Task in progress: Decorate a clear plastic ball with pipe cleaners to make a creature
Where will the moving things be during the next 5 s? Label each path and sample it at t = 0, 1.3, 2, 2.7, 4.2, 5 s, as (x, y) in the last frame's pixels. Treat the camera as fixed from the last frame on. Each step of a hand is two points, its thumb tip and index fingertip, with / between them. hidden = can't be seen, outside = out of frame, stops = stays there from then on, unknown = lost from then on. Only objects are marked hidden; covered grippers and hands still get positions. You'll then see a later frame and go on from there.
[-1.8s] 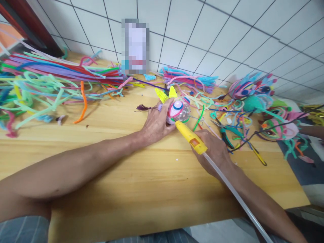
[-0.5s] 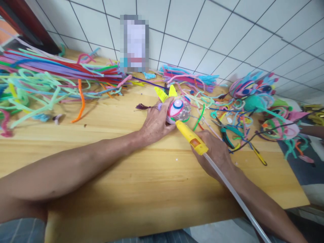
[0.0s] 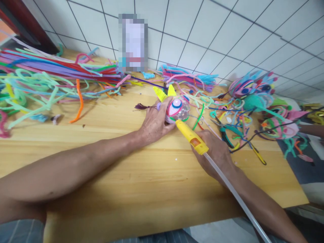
yellow hot glue gun: (192, 137) (195, 137) (196, 137) (195, 136) (190, 137) (310, 132)
right hand: (192, 139)/(189, 138) (192, 138)/(190, 136) (193, 139)/(192, 135) (193, 139)/(191, 135) (190, 141)/(188, 139) (282, 134)/(274, 133)

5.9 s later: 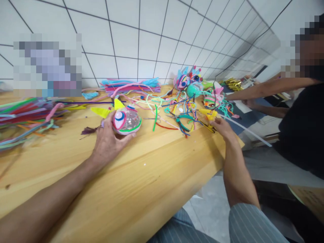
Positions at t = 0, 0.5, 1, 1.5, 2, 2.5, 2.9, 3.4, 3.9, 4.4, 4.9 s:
short red pipe cleaner: (166, 128) (166, 128) (164, 126) (154, 121) (133, 129) (133, 128) (132, 128) (132, 129) (134, 129) stops
right hand: (207, 120)/(211, 123) (183, 127)/(182, 124) (164, 122)/(163, 124) (158, 122)/(159, 122) (133, 126)/(132, 130) (133, 125)/(132, 129) (133, 126)/(133, 131) (134, 128)/(133, 133) (134, 126)/(132, 130) stops

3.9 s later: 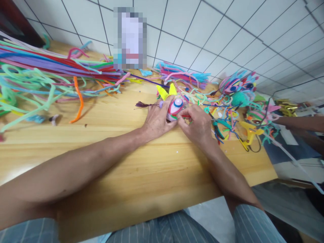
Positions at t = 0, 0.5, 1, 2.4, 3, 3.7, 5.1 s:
short red pipe cleaner: (184, 117) (185, 116) (185, 116) (183, 113) (182, 113) (181, 110) (180, 102)
left hand: (175, 120)/(174, 96) (174, 120)/(173, 97) (174, 120)/(174, 97) (174, 115)/(173, 97) (175, 114)/(172, 96) (174, 114)/(170, 96) (171, 100)/(166, 83)
right hand: (180, 114)/(178, 117) (181, 114)/(180, 116) (181, 114)/(181, 116) (189, 111)/(189, 113) (187, 110)/(188, 111) (188, 107)/(189, 109) (192, 104)/(191, 98)

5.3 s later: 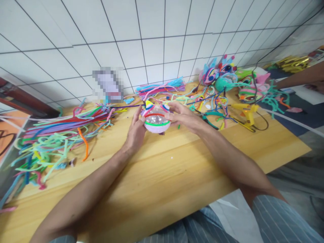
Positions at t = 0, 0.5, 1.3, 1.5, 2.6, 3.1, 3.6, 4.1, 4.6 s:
short red pipe cleaner: (156, 115) (155, 120) (154, 119) (154, 119) (152, 117) (158, 123) (156, 127) stops
left hand: (144, 115)/(142, 105) (151, 121)/(146, 110) (148, 119)/(143, 113) (148, 119)/(143, 114) (148, 121)/(143, 111) (151, 121)/(145, 111) (160, 134)/(154, 110) (159, 131)/(158, 115) (160, 131)/(158, 115)
right hand: (161, 116)/(163, 106) (159, 119)/(163, 105) (160, 120)/(163, 119) (158, 120)/(164, 119) (159, 113)/(159, 115) (163, 114)/(165, 112) (159, 119)/(161, 117) (160, 118)/(163, 113) (159, 128)/(160, 127)

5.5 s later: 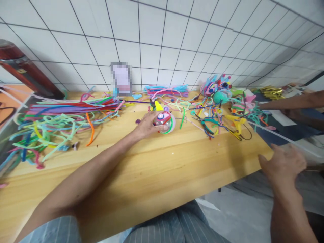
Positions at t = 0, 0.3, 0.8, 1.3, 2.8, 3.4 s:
right hand: (240, 138)/(241, 132) (219, 143)/(223, 139) (167, 122)/(172, 114) (166, 125)/(171, 115) stops

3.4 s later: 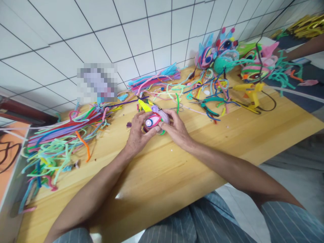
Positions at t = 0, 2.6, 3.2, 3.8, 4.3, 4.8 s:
yellow hot glue gun: (251, 90) (257, 76) (192, 117) (188, 123) stops
right hand: (157, 123)/(160, 112) (237, 91)/(234, 88) (187, 124)/(191, 128) (185, 127)/(183, 128) stops

